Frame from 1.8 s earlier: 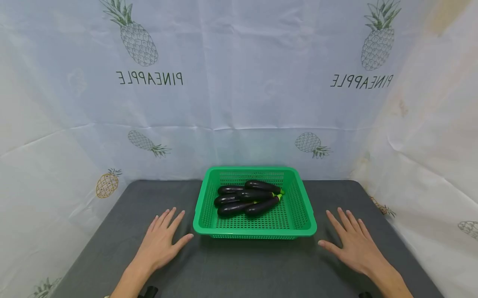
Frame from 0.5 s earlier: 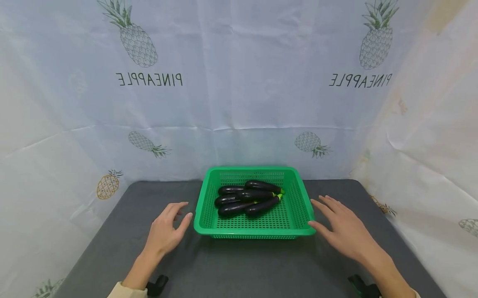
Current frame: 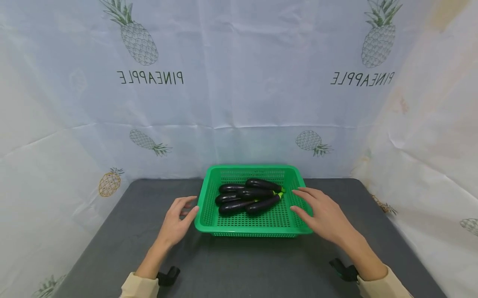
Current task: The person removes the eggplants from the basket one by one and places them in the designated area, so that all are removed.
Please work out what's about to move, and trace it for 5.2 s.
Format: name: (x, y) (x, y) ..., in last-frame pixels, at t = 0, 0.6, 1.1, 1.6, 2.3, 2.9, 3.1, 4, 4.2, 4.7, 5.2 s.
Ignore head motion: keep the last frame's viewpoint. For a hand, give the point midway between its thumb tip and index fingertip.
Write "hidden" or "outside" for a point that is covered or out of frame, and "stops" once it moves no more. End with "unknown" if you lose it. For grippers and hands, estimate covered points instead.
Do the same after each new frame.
left hand: (195, 205) (202, 204) stops
right hand: (294, 203) (276, 197) (265, 191) (257, 185) (253, 183) (249, 186) (248, 188) (251, 198) (249, 198) (247, 196) (250, 192)

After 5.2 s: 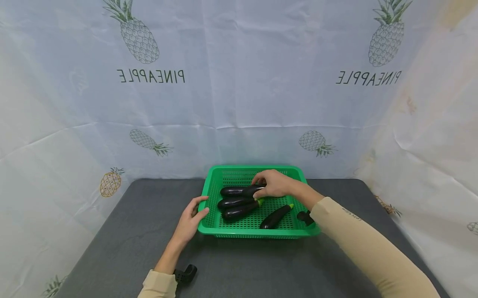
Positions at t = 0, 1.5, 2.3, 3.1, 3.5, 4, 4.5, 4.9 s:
dark purple eggplant: (259, 190) (271, 188) (291, 190) (306, 186) (316, 184) (327, 182) (331, 188) (330, 194)
right hand: (252, 193) (271, 190) (287, 193) (302, 189) (313, 186) (324, 183) (330, 187) (329, 195)

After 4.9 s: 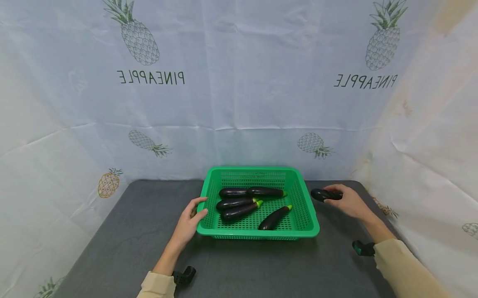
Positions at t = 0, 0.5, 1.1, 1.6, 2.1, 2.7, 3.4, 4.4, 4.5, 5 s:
dark purple eggplant: (328, 195) (327, 201) (328, 205) (333, 210) stops
right hand: (327, 196) (326, 203) (325, 207) (326, 199) (322, 191) (310, 184) (287, 175) (260, 177) (260, 178) (257, 182)

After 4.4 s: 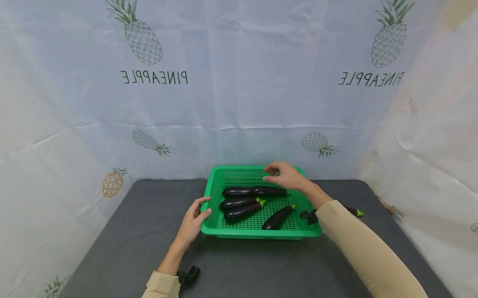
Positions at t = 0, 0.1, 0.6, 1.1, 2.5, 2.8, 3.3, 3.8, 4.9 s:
dark purple eggplant: (270, 191) (270, 191) (270, 191) (267, 191) (263, 182) (264, 180) (268, 178) (274, 178) (310, 186)
right hand: (264, 177) (263, 178) (261, 182) (260, 186) (257, 183) (258, 180) (262, 179) (270, 179) (305, 189)

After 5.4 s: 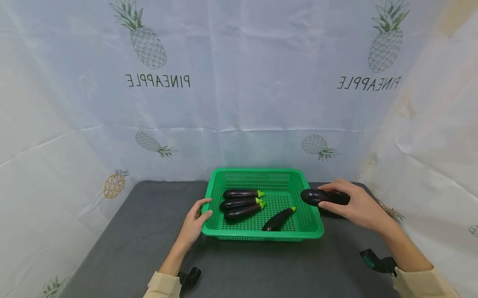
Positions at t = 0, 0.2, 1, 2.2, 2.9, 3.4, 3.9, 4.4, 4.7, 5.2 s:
dark purple eggplant: (326, 197) (333, 200) (343, 208) (340, 218) (339, 222) (339, 219) (337, 216) stops
right hand: (322, 200) (327, 201) (340, 209) (336, 221) (334, 225) (334, 222) (333, 211) (321, 203) (313, 200) (294, 192)

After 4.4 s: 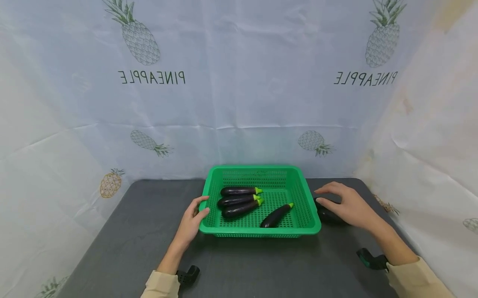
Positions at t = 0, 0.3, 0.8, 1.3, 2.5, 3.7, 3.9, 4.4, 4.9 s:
right hand: (319, 200) (310, 197) (291, 189) (274, 183) (242, 189) (237, 207) (240, 209) (241, 209) (242, 204)

